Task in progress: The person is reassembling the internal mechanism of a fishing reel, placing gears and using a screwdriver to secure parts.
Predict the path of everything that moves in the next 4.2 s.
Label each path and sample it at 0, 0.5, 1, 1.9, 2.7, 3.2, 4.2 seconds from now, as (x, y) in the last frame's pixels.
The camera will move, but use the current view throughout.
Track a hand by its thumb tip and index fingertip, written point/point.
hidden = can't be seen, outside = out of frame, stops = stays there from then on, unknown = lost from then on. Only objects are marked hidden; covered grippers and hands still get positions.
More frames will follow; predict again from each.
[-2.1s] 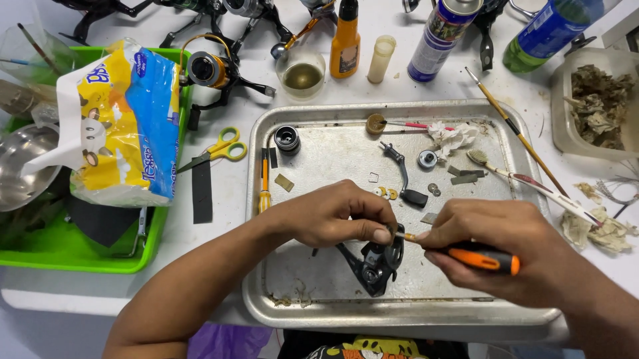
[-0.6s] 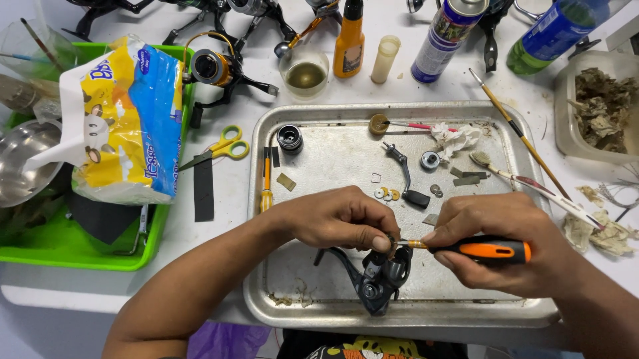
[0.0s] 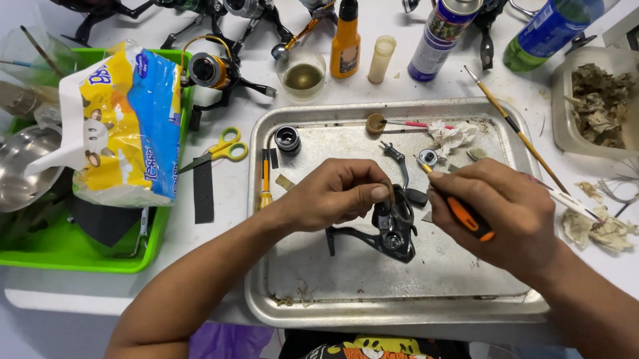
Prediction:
black fishing reel body: (392, 229) (425, 282) (387, 278) (377, 261) (373, 252) (381, 264) (373, 228)
black and orange screwdriver: (461, 211) (449, 206) (431, 211) (405, 219) stops
crumpled white tissue: (451, 136) (451, 136) (451, 136) (451, 136) (473, 125) (379, 218) (464, 128)
left hand: (385, 194)/(388, 203) (387, 300)/(414, 294) (378, 267)/(396, 268) (375, 228)/(386, 235) (366, 210)/(380, 220) (376, 219)/(382, 226) (359, 200)/(367, 203)
right hand: (427, 195)/(435, 181) (423, 221)/(430, 217) (417, 248)/(399, 242) (442, 177)/(444, 190) (481, 143)/(491, 129) (391, 237)/(391, 216) (478, 133)/(495, 123)

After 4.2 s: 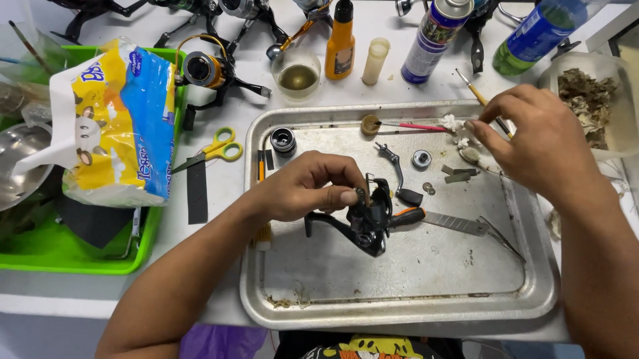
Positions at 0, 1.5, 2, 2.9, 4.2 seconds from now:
black fishing reel body: (368, 224) (281, 111) (311, 188) (345, 214) (340, 200)
yellow and white screwdriver: (262, 224) (247, 225) (384, 254) (427, 225) (410, 234)
left hand: (355, 197)/(362, 200) (256, 118)/(260, 104) (296, 179)/(305, 168) (335, 216)/(345, 206) (348, 230)/(342, 224)
right hand: (469, 133)/(485, 123) (248, 220)/(262, 230) (411, 260)/(406, 258) (437, 240)/(430, 218) (439, 255)/(409, 227)

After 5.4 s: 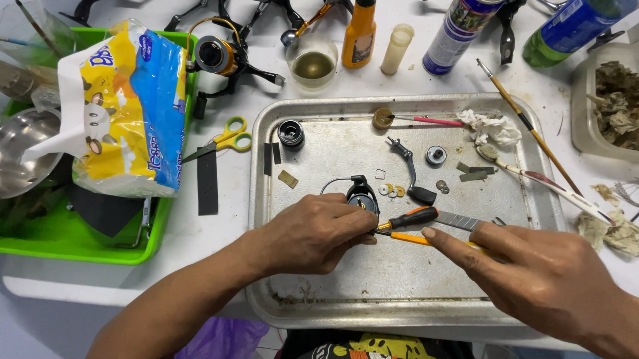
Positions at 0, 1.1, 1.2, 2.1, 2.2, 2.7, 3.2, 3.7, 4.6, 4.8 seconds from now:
black fishing reel body: (362, 201) (364, 207) (365, 209) (355, 216) (355, 219) (353, 225) (354, 228) (355, 236) stops
yellow and white screwdriver: (439, 243) (457, 248) (456, 246) (447, 231) (448, 226) (446, 206) (442, 203) (442, 200) stops
left hand: (372, 238)/(365, 234) (371, 244)/(373, 232) (367, 241)/(371, 235) (362, 222)/(364, 214) (362, 222)/(364, 212) (365, 220)/(359, 211) (364, 220)/(351, 212) (365, 222)/(360, 211) stops
right hand: (469, 251)/(430, 234) (475, 251)/(427, 234) (472, 249)/(425, 235) (455, 248)/(421, 198) (454, 242)/(424, 195) (480, 211)/(470, 184) (496, 188)/(473, 173) (511, 180)/(483, 172) (499, 200)/(471, 169) (482, 204)/(484, 162)

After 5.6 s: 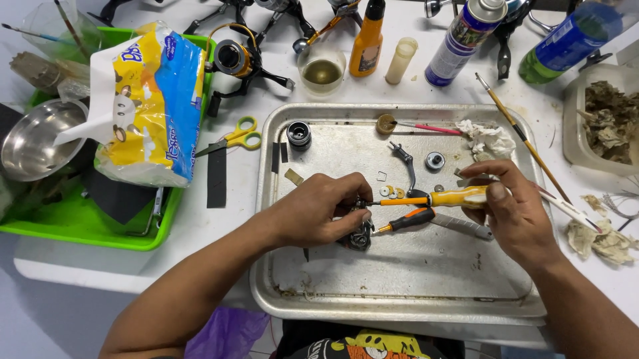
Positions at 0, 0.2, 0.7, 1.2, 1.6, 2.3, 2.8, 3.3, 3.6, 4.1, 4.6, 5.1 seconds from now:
right hand: (492, 185)/(464, 177) (477, 204)/(472, 173) (479, 210)/(476, 169) (487, 184)/(460, 181) (486, 200)/(473, 170) (473, 207)/(475, 166) (490, 189)/(466, 176) (476, 208)/(473, 174) (484, 209)/(473, 175) (477, 202)/(471, 177) (477, 213)/(471, 183) (475, 223)/(474, 181)

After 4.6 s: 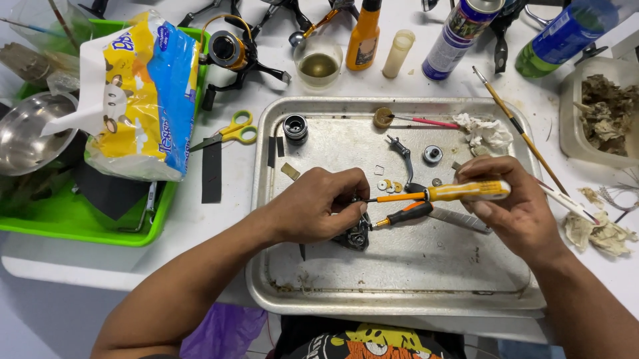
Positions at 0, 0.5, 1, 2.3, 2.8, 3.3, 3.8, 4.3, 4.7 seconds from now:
left hand: (363, 208)/(363, 206) (359, 211)/(360, 206) (361, 211)/(364, 204) (350, 206)/(368, 181) (350, 206)/(369, 184) (349, 208)/(369, 189) (354, 209)/(368, 190) (361, 210)/(370, 192) (360, 212)/(372, 187)
right hand: (476, 204)/(470, 174) (474, 214)/(472, 172) (475, 207)/(475, 184) (476, 202)/(472, 182) (478, 202)/(471, 182) (487, 199)/(468, 180) (476, 198)/(474, 172) (497, 177)/(467, 178) (491, 191)/(482, 172)

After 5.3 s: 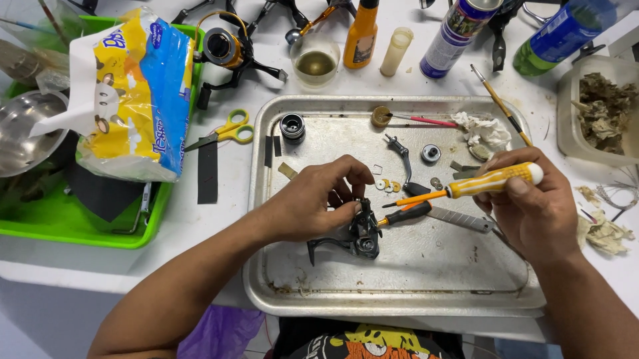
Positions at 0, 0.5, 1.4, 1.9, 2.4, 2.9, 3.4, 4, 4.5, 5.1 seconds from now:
yellow and white screwdriver: (459, 188) (458, 238) (436, 259) (420, 235) stops
small metal roller part: hidden (357, 193) (374, 203) (382, 214) (385, 222) (384, 221) (384, 226) (383, 227) (383, 224) (352, 167)
left hand: (356, 207)/(369, 187) (355, 194)/(363, 177) (370, 205)/(372, 187) (378, 219)/(374, 188) (379, 228)/(380, 191) (378, 228)/(377, 189) (380, 233)/(381, 189) (380, 235)/(385, 186) (375, 234)/(378, 177) (334, 179)/(331, 172)
right hand: (511, 183)/(497, 172) (458, 197)/(458, 203) (416, 252)/(421, 230) (379, 226)/(384, 213) (386, 230)/(391, 215) (385, 224)/(386, 213) (385, 230)/(388, 216) (389, 229)/(387, 223) (387, 228)/(385, 214) (359, 168)/(354, 166)

